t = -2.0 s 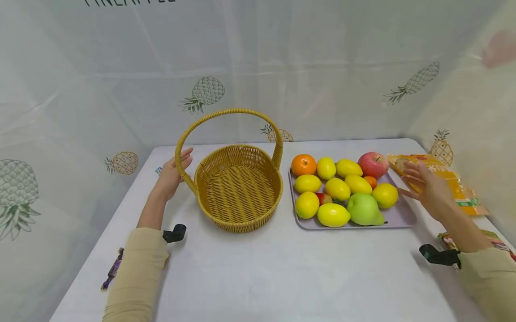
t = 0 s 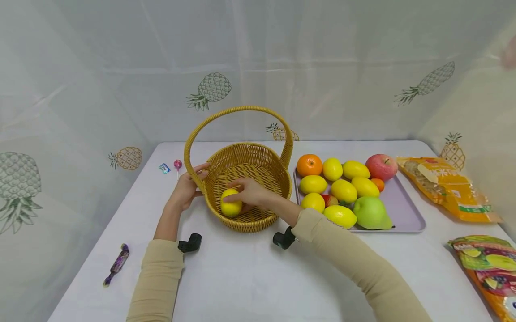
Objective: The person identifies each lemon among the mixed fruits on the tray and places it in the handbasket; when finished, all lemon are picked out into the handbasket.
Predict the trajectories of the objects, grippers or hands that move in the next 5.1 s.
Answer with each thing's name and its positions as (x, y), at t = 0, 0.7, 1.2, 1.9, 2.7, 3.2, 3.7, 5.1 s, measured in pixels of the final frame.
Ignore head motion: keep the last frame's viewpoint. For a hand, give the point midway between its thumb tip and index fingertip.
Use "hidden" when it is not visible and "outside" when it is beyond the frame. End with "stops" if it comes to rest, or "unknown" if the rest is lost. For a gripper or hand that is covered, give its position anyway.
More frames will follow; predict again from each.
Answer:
yellow lemon: (340, 216) (340, 216) (340, 216) (339, 217) (269, 199) (231, 208) (224, 207) (214, 205)
yellow lemon: (313, 204) (313, 204) (313, 204) (313, 204) (313, 204) (313, 204) (313, 204) (315, 215)
right hand: (224, 195) (266, 180) (334, 204) (335, 218) (269, 194) (230, 204) (227, 200) (311, 215)

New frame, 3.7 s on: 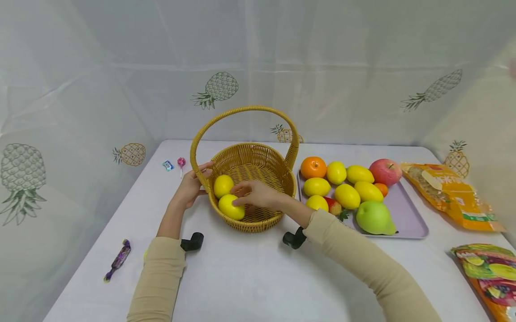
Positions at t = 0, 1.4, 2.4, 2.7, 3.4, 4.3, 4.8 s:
yellow lemon: (231, 207) (225, 191) stops
yellow lemon: (317, 205) (320, 218) (278, 188) (252, 209) (238, 212) stops
right hand: (232, 199) (315, 217) (273, 182) (244, 202) (231, 207) (343, 159) (367, 187)

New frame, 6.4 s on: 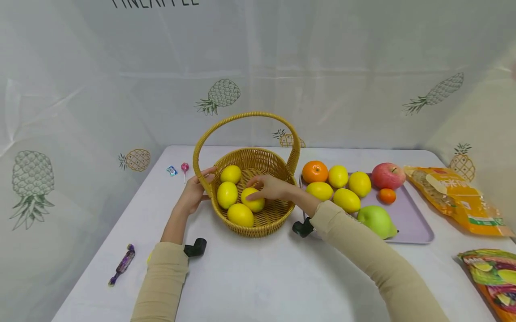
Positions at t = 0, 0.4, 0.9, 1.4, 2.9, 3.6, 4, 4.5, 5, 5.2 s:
yellow lemon: (360, 184) (360, 184) (360, 184) (362, 183) (267, 207) (267, 213) stops
yellow lemon: (338, 176) (338, 176) (338, 176) (338, 176) (338, 176) (338, 176) (338, 176) (339, 178) (343, 165) (337, 151)
right hand: (247, 194) (268, 179) (349, 156) (362, 173) (261, 205) (273, 179) (333, 149) (342, 170) (344, 161) (339, 147)

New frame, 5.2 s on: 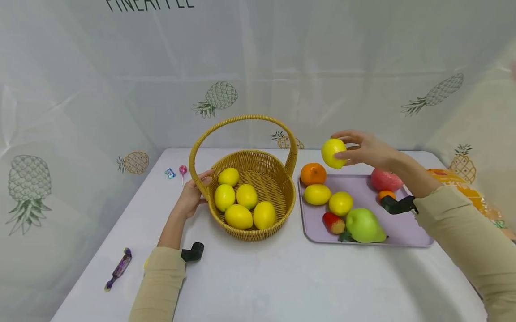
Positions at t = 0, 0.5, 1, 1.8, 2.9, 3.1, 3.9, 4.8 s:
yellow lemon: (334, 153) (273, 187) (263, 186) stops
yellow lemon: (341, 204) (341, 204) (341, 204) (341, 204) (342, 194) (328, 175) (246, 171) (249, 178)
right hand: (336, 149) (271, 183) (258, 185) (296, 176) (341, 192) (329, 174) (241, 168) (247, 166)

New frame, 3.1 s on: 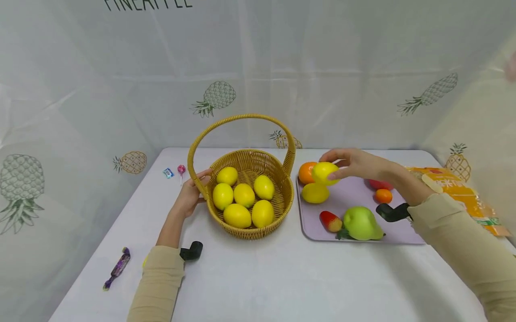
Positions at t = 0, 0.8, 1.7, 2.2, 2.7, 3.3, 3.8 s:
yellow lemon: (326, 174) (245, 170) (248, 177) stops
yellow lemon: (314, 193) (314, 193) (314, 193) (314, 193) (315, 194) (311, 178) (279, 190)
right hand: (327, 173) (240, 167) (245, 166) (290, 175) (316, 193) (310, 180) (275, 189)

